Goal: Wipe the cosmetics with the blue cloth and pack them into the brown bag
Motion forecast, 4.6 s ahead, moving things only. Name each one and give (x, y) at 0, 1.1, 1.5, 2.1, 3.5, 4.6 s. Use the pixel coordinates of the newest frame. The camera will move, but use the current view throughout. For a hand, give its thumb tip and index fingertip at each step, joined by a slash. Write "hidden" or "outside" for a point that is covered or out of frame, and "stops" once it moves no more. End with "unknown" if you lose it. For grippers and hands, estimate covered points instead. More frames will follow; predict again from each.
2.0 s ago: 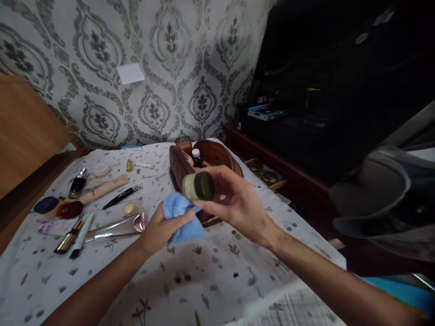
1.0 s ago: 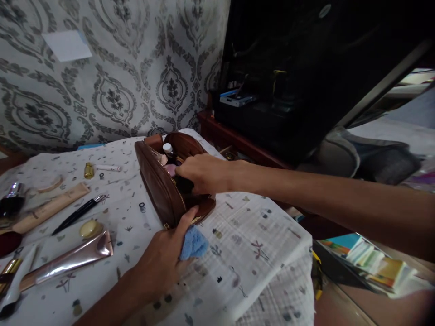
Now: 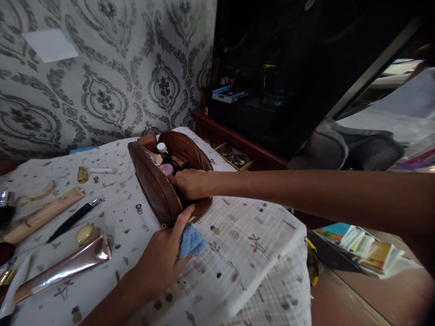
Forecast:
blue cloth: (192, 241) (191, 241) (190, 242) (193, 241) (78, 274) (81, 272)
left hand: (185, 251)/(189, 205) (183, 249)/(192, 205) (181, 248)/(192, 206) (193, 249)/(195, 210) (71, 275)/(86, 253) (79, 273)/(84, 253)

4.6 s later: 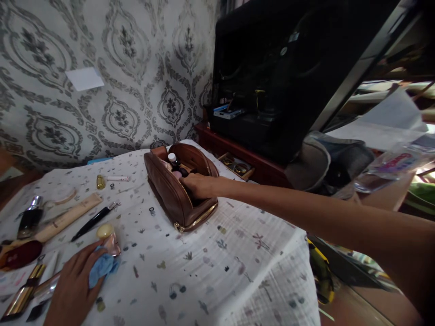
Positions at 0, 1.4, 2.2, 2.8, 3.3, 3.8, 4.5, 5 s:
blue cloth: (103, 267) (73, 210) (71, 191) (71, 196) (76, 193) (98, 192) (127, 205) (143, 198)
round pink compact with gold rim: (63, 196) (63, 196) hidden hidden hidden (109, 200) (139, 206) (151, 206)
left hand: (101, 268)/(105, 250) (73, 217)/(73, 211) (79, 192)/(65, 189) (83, 196)/(74, 202) (85, 195)/(81, 194) (103, 184)/(102, 187) (126, 199)/(128, 197) (141, 203)/(140, 196)
right hand: (185, 196)/(180, 189) (132, 244)/(128, 250) (136, 247)/(125, 250) (135, 246)/(126, 251) (138, 247)/(126, 252) (134, 245)/(126, 252) (141, 221)/(137, 214) (145, 219)/(149, 199)

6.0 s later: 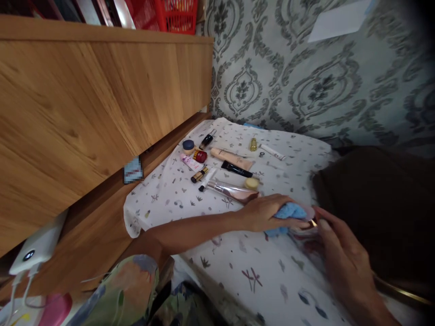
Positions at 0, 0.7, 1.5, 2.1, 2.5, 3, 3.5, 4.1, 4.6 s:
blue cloth: (288, 215) (285, 212) (309, 236) (288, 231) (282, 230) (292, 233) (309, 239) (287, 230) (303, 226)
round pink compact with gold rim: (306, 220) (305, 220) (321, 243) (303, 233) (302, 233) (310, 235) (320, 242) (316, 235) (318, 236)
left hand: (309, 225)/(301, 209) (300, 213)/(295, 197) (307, 225)/(324, 231) (309, 214)/(285, 210) (306, 212)/(282, 207) (301, 215)/(299, 206) (307, 223)/(325, 226) (298, 212)/(299, 213) (302, 216)/(317, 212)

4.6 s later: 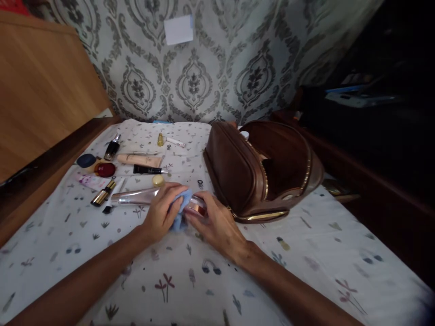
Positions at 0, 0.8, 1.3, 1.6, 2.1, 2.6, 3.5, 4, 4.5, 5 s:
left hand: (179, 198)/(188, 189) (180, 198)/(188, 185) (182, 206)/(193, 192) (182, 204)/(191, 189) (184, 203)/(189, 186) (186, 208)/(192, 189) (182, 205)/(183, 189) (178, 212)/(182, 189) (178, 210)/(181, 189) (178, 213)/(184, 191)
right hand: (189, 213)/(191, 199) (193, 200)/(193, 194) (188, 210)/(191, 201) (189, 205)/(191, 198) (192, 202)/(193, 191) (191, 206)/(193, 198) (195, 204)/(194, 194) (186, 214)/(184, 197) (193, 209)/(198, 199) (187, 215)/(188, 204)

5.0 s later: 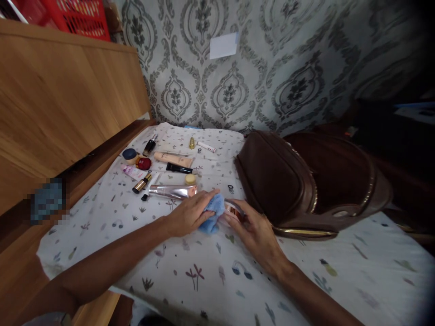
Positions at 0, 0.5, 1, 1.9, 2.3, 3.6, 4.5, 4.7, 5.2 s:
blue cloth: (213, 211) (208, 209) (215, 215) (211, 212) (211, 210) (205, 204) (209, 207) (205, 205) (210, 209)
round pink compact with gold rim: (230, 213) (227, 208) (230, 219) (227, 217) (232, 208) (220, 214) (223, 215) (221, 215) (225, 216)
left hand: (214, 211)/(220, 192) (212, 205)/(214, 192) (215, 217)/(225, 198) (212, 212)/(218, 194) (216, 218)/(217, 189) (220, 236)/(212, 185) (222, 238)/(215, 187) (221, 235)/(213, 186) (212, 215)/(223, 196)
right hand: (225, 213)/(224, 205) (229, 209)/(230, 211) (225, 218)/(223, 207) (224, 215)/(223, 209) (236, 206)/(229, 205) (228, 215)/(217, 218) (229, 213)/(220, 212) (228, 213)/(220, 215) (229, 212)/(217, 208)

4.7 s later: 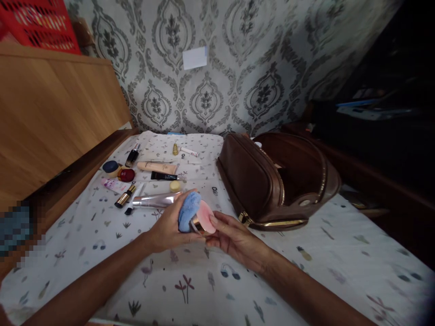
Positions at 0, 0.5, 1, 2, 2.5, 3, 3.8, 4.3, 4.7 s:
blue cloth: (188, 211) (193, 215) (194, 216) (204, 221) (200, 220) (190, 221) (194, 212) stops
round pink compact with gold rim: (204, 219) (207, 220) (206, 223) (215, 210) (219, 210) (204, 237) (207, 220) (207, 220) (211, 220)
left hand: (205, 240)/(195, 191) (195, 220)/(203, 200) (207, 242)/(200, 195) (195, 228)/(209, 207) (192, 224)/(205, 219) (188, 212)/(199, 204) (192, 225)/(200, 200) (200, 233)/(201, 199) (205, 237)/(201, 201)
right hand: (209, 216)/(203, 219) (209, 215)/(200, 212) (209, 221)/(201, 217) (215, 218)/(206, 208) (230, 201)/(208, 208) (211, 238)/(199, 234) (215, 230)/(205, 197) (212, 235)/(203, 200) (216, 222)/(204, 199)

